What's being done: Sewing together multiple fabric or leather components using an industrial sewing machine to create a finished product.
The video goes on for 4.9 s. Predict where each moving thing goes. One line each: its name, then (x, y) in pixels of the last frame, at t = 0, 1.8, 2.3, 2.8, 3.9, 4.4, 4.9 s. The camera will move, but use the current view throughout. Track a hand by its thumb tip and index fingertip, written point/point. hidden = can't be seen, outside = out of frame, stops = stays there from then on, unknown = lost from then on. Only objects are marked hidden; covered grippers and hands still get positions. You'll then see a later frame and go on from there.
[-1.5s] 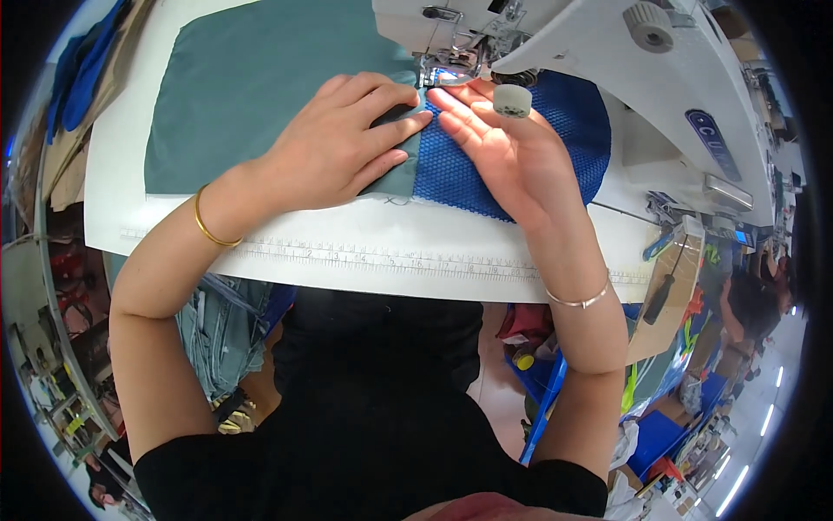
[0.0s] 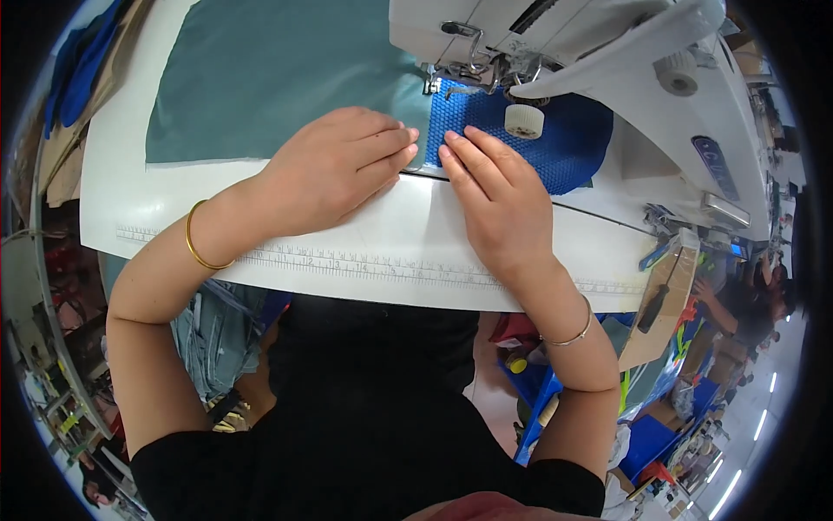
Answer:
green and blue joined panel with white backing: (358, 76) (306, 36) (362, 54) (389, 150) (346, 297) (331, 282) (92, 433)
green fabric square: hidden hidden hidden hidden (606, 358) (619, 356) (655, 375)
left hand: (385, 173)/(419, 146) (383, 94)/(413, 77) (378, 127)/(408, 104) (359, 242)/(390, 223) (302, 337)/(309, 337) (306, 345)/(309, 342) (57, 212)/(70, 168)
right hand: (456, 184)/(448, 151) (482, 123)/(471, 106) (498, 168)/(474, 135) (470, 291)/(458, 260) (584, 339)/(599, 346) (604, 358)/(600, 361) (674, 410)/(672, 403)

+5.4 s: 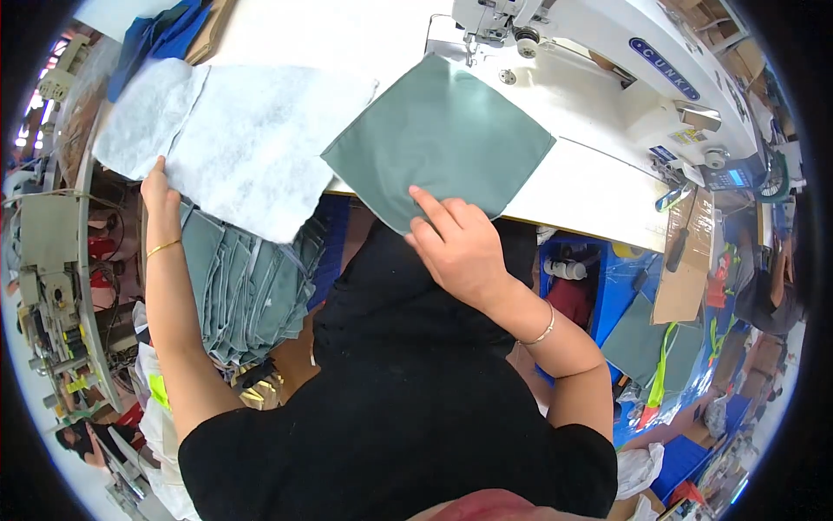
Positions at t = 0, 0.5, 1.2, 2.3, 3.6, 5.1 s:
green and blue joined panel with white backing: (237, 141) (260, 145) (212, 140) stops
green fabric square: (439, 143) (414, 165) (399, 159) (439, 118) (290, 211) (290, 210)
blue mesh fabric piece: hidden (165, 42) (175, 0) (355, 165) (375, 180) (375, 177)
left hand: (159, 155)/(161, 158) (185, 181)/(163, 199) (138, 8)/outside (390, 92)/(384, 66) (442, 92)/(434, 88) (436, 80)/(424, 77)
right hand: (418, 238)/(421, 223) (450, 193)/(446, 160) (442, 192)/(433, 159) (407, 194)/(406, 156) (403, 201)/(400, 171) (435, 138)/(448, 103)

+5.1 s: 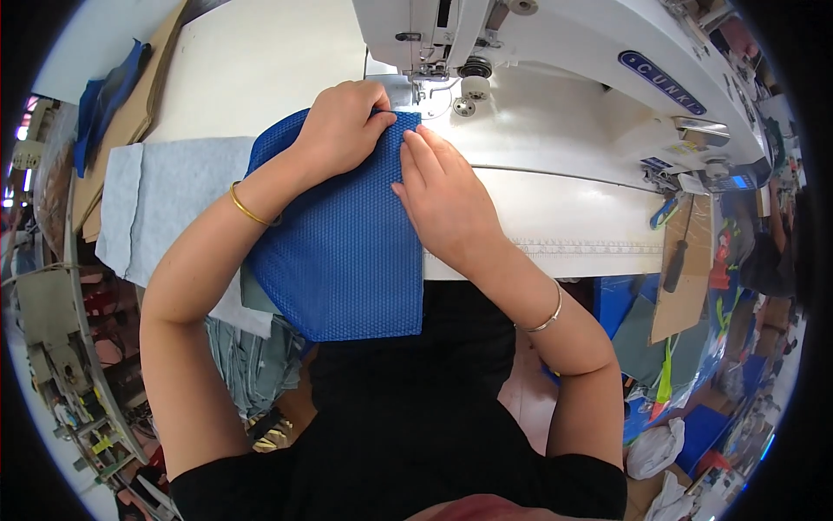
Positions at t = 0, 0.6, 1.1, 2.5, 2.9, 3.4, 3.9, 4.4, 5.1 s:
green and blue joined panel with white backing: (180, 195) (180, 195) (180, 195) (234, 204) (279, 226) (278, 234) (281, 243) (276, 239) (286, 241)
blue mesh fabric piece: (341, 234) (342, 232) (341, 232) (347, 228) (398, 276) (400, 286) (402, 290) (399, 282) (409, 284)
left hand: (391, 116)/(377, 114) (393, 114)/(378, 113) (388, 112)/(375, 106) (339, 109)/(334, 107) (391, 127)/(397, 110) (396, 148)/(390, 142) (406, 177)/(403, 165) (391, 124)/(386, 118) (399, 120)/(390, 115)
right hand: (396, 187)/(405, 145) (395, 186)/(407, 142) (397, 185)/(409, 141) (392, 178)/(404, 138) (407, 188)/(410, 153) (409, 194)/(410, 158) (402, 195)/(404, 152) (405, 192)/(409, 156) (415, 179)/(415, 145)

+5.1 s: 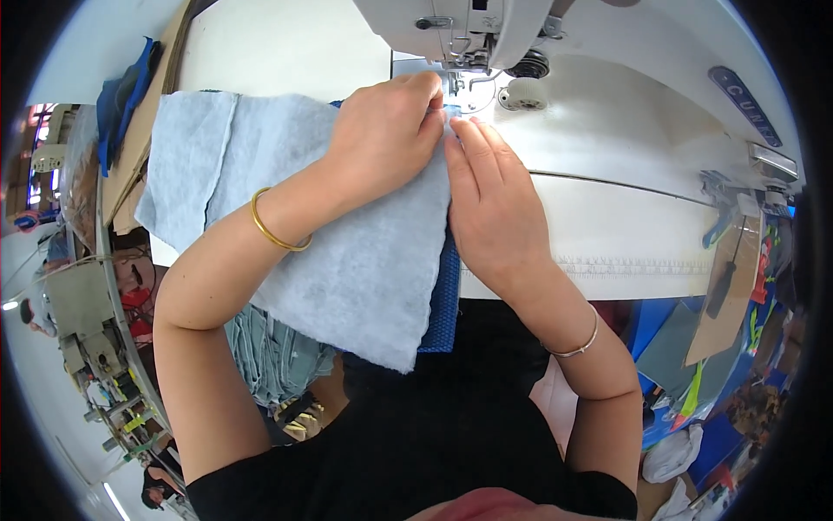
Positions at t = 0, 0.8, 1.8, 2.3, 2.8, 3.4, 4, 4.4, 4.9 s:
green and blue joined panel with white backing: (319, 234) (322, 233) (319, 221) (327, 214) (331, 207) (329, 201) (337, 201) stops
blue mesh fabric piece: (444, 297) (444, 297) (446, 294) (464, 287) (469, 284) (477, 276) (466, 264) (459, 256) (457, 260)
right hand: (454, 181)/(454, 142) (457, 191)/(456, 140) (460, 181)/(459, 137) (472, 166)/(464, 124) (481, 157)/(471, 115) (482, 154)/(472, 110) (477, 312)/(488, 310) (450, 305)/(450, 300) (447, 300)/(461, 300)

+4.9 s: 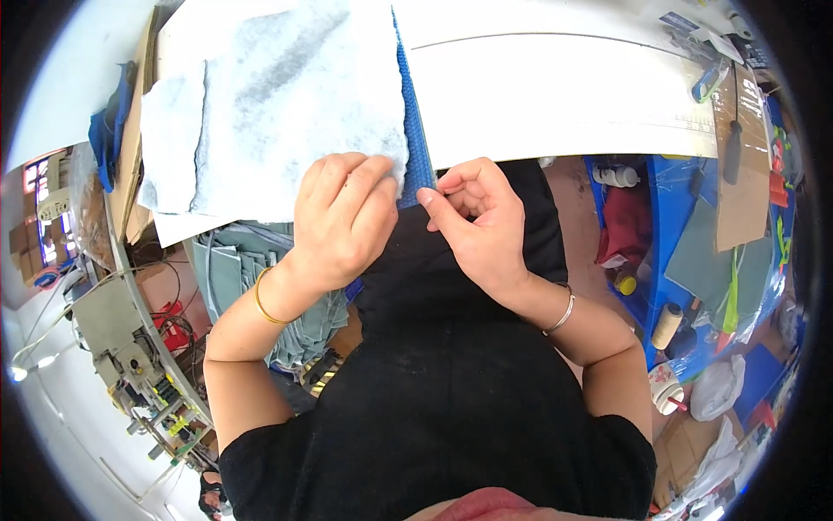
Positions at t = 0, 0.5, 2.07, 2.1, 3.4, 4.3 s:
green and blue joined panel with white backing: (286, 111) (297, 114) (288, 107) (289, 106) (274, 45) (270, 67)
blue mesh fabric piece: (416, 143) (423, 145) hidden hidden hidden (397, 69)
left hand: (381, 200)/(389, 177) (401, 215)/(412, 189) (399, 113)/(409, 59) (397, 109)/(408, 56) (379, 84)/(376, 76) (380, 105)/(384, 84)
right hand: (422, 193)/(437, 190) (424, 195)/(429, 185) (447, 184)/(437, 165) (446, 178)/(435, 162) (423, 94)/(407, 70) (444, 112)/(421, 91)

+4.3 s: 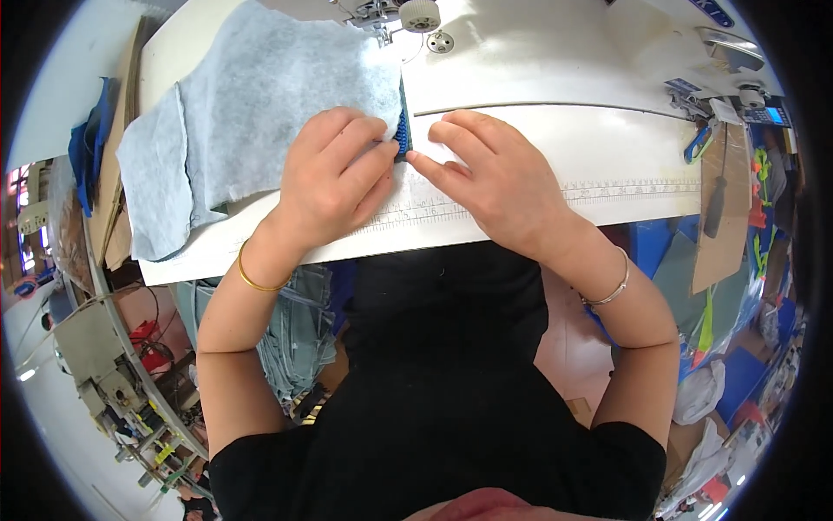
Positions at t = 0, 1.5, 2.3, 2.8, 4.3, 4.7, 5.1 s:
green and blue joined panel with white backing: (267, 117) (271, 117) (259, 121) (246, 101) (235, 84) (221, 79) (202, 68)
left hand: (382, 165)/(389, 147) (387, 164)/(395, 144) (387, 170)/(398, 146) (387, 122)/(394, 102) (380, 98)/(381, 84) (373, 72)/(373, 60) (354, 55)/(353, 55)
right hand: (446, 176)/(425, 154) (450, 179)/(431, 149) (458, 173)/(431, 147) (453, 120)/(426, 102) (446, 99)/(418, 80) (461, 75)/(414, 56) (455, 109)/(440, 82)

